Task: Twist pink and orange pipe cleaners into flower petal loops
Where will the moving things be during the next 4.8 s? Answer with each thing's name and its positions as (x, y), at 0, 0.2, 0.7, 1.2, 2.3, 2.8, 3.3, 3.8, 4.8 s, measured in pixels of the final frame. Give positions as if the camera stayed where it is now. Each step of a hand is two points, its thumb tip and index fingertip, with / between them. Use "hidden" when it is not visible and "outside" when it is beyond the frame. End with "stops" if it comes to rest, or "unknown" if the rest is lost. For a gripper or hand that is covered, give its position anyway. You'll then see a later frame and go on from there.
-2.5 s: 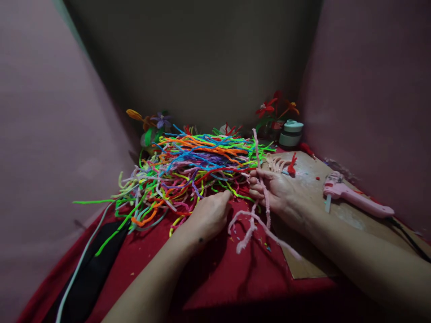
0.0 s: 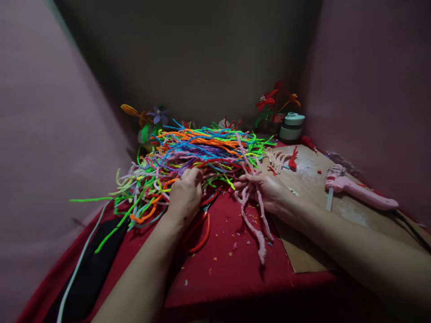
long pink pipe cleaner: (257, 187) (256, 187) (255, 187) (254, 190) (243, 189) (231, 203) stops
curved pink pipe cleaner: (246, 218) (240, 218) (239, 218) (239, 219) (223, 199) (222, 193) stops
pale peach pipe cleaner: hidden hidden hidden (205, 175) (195, 158) (192, 159) (234, 177) (235, 179) (259, 150)
left hand: (202, 179)/(204, 178) (207, 179)/(214, 179) (220, 180)/(220, 184) (201, 173)/(201, 180) (173, 162)/(178, 167) (186, 165)/(195, 168) (231, 192)/(229, 202) (221, 181)/(221, 187) (265, 144)/(261, 149)
right hand: (245, 178)/(242, 178) (245, 178)/(241, 179) (243, 179)/(240, 180) (242, 180)/(238, 181) (234, 175)/(233, 174) (239, 195)/(246, 200) (247, 150)/(249, 146) (254, 152)/(257, 154) (241, 171)/(243, 168)

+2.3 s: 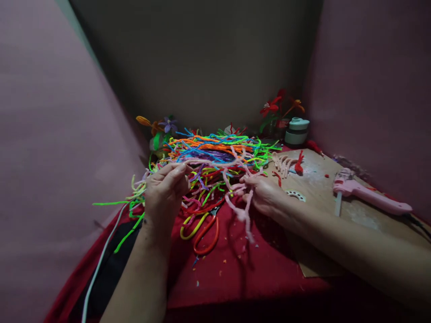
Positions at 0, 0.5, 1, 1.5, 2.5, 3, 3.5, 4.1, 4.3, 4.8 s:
long pink pipe cleaner: (251, 193) (239, 207) stops
pale peach pipe cleaner: (205, 163) (203, 165) (241, 181) (242, 183) (264, 155) (266, 164) (261, 157) (244, 162) (238, 164) (237, 172)
left hand: (186, 168)/(190, 172) (198, 171)/(205, 173) (239, 195)/(237, 205) (229, 185)/(229, 191) (270, 149)/(267, 154) (272, 161)/(268, 164) (267, 151)/(266, 151) (222, 169)/(218, 171) (215, 164)/(213, 162) (231, 170)/(231, 172)
right hand: (241, 179)/(241, 178) (247, 198)/(254, 203) (253, 155)/(255, 151) (260, 157)/(263, 158) (247, 175)/(250, 173) (244, 168)/(243, 167) (247, 169)/(242, 166) (257, 155)/(253, 152) (253, 159)/(249, 155) (241, 172)/(237, 169)

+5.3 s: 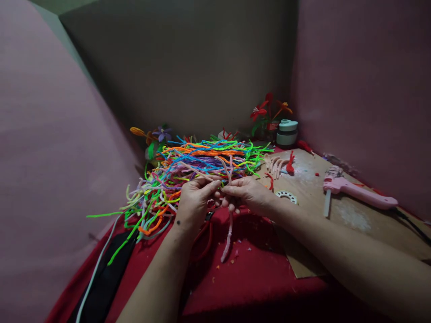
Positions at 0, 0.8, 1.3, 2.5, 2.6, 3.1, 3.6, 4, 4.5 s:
pale peach pipe cleaner: (220, 184) (222, 185) (223, 184) (219, 184) (221, 184) (223, 184) (226, 184) (226, 188) (219, 194)
left hand: (222, 181)/(221, 181) (222, 183)/(223, 185) (225, 181)/(223, 190) (221, 179)/(219, 192) (222, 179)/(219, 191) (225, 183)/(221, 193) (225, 187)/(231, 188) (225, 192)/(225, 194) (222, 196)/(216, 204)
right hand: (221, 190)/(219, 197) (226, 188)/(220, 201) (221, 192)/(224, 197) (221, 191)/(222, 197) (221, 190)/(224, 197) (224, 191)/(227, 195) (228, 190)/(230, 193) (227, 194)/(230, 197) (227, 197)/(225, 201)

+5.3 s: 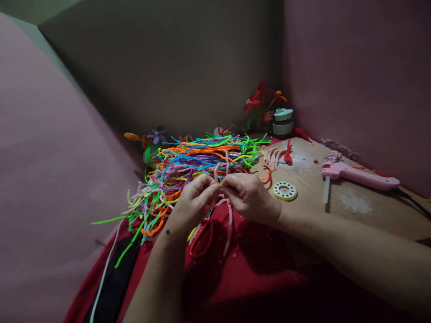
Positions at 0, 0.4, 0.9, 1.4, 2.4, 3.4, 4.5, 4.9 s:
pale peach pipe cleaner: (219, 181) (211, 179) (214, 185) (217, 189) (218, 193) (219, 195) (220, 195) (221, 201)
left hand: (220, 187)/(216, 194) (209, 178)/(206, 186) (212, 185)/(210, 194) (216, 188)/(213, 197) (214, 188)/(211, 196) (216, 185)/(217, 190) (220, 184)/(219, 192) (225, 186)/(221, 192)
right hand: (223, 189)/(224, 197) (217, 187)/(219, 193) (219, 191)/(226, 200) (215, 194)/(220, 201) (221, 196)/(220, 203) (214, 199)/(217, 205) (215, 194)/(222, 204) (219, 199)/(224, 201)

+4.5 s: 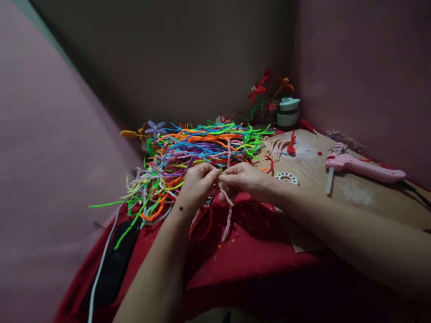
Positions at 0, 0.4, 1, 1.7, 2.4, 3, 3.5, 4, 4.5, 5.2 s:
pale peach pipe cleaner: (221, 182) (221, 187) (227, 162) (227, 165) (224, 168) (223, 170) (221, 169) (228, 166) (230, 173) (229, 176)
left hand: (221, 171)/(220, 179) (226, 173)/(222, 179) (223, 169)/(227, 161) (226, 173)/(228, 171) (231, 172)/(221, 169) (231, 176)/(221, 170) (230, 174)/(223, 166) (226, 169)/(232, 167) (229, 176)/(230, 174) (228, 182)/(230, 187)
right hand: (216, 181)/(222, 190) (219, 185)/(225, 188) (224, 166)/(230, 167) (227, 172)/(230, 170) (226, 178)/(225, 173) (227, 182)/(224, 179) (221, 168)/(225, 170) (227, 169)/(228, 169) (227, 177)/(227, 176) (226, 179)/(229, 182)

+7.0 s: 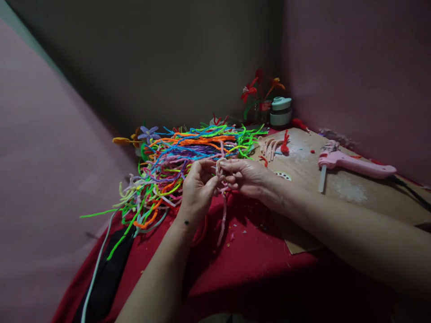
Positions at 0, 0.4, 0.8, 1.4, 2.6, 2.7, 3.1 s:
pale peach pipe cleaner: (220, 169) (221, 170) (222, 170) (224, 168) (221, 166) (217, 164) (212, 165)
left hand: (225, 176)/(216, 167) (220, 183)/(221, 169) (222, 184)/(224, 168) (222, 181)/(227, 167) (222, 172)/(221, 177) (217, 171)/(217, 175) (214, 172)/(213, 174)
right hand: (219, 167)/(221, 167) (220, 168)/(221, 167) (220, 167)/(223, 170) (223, 168)/(224, 167) (221, 169)/(219, 171) (220, 172)/(219, 177) (217, 172)/(219, 173)

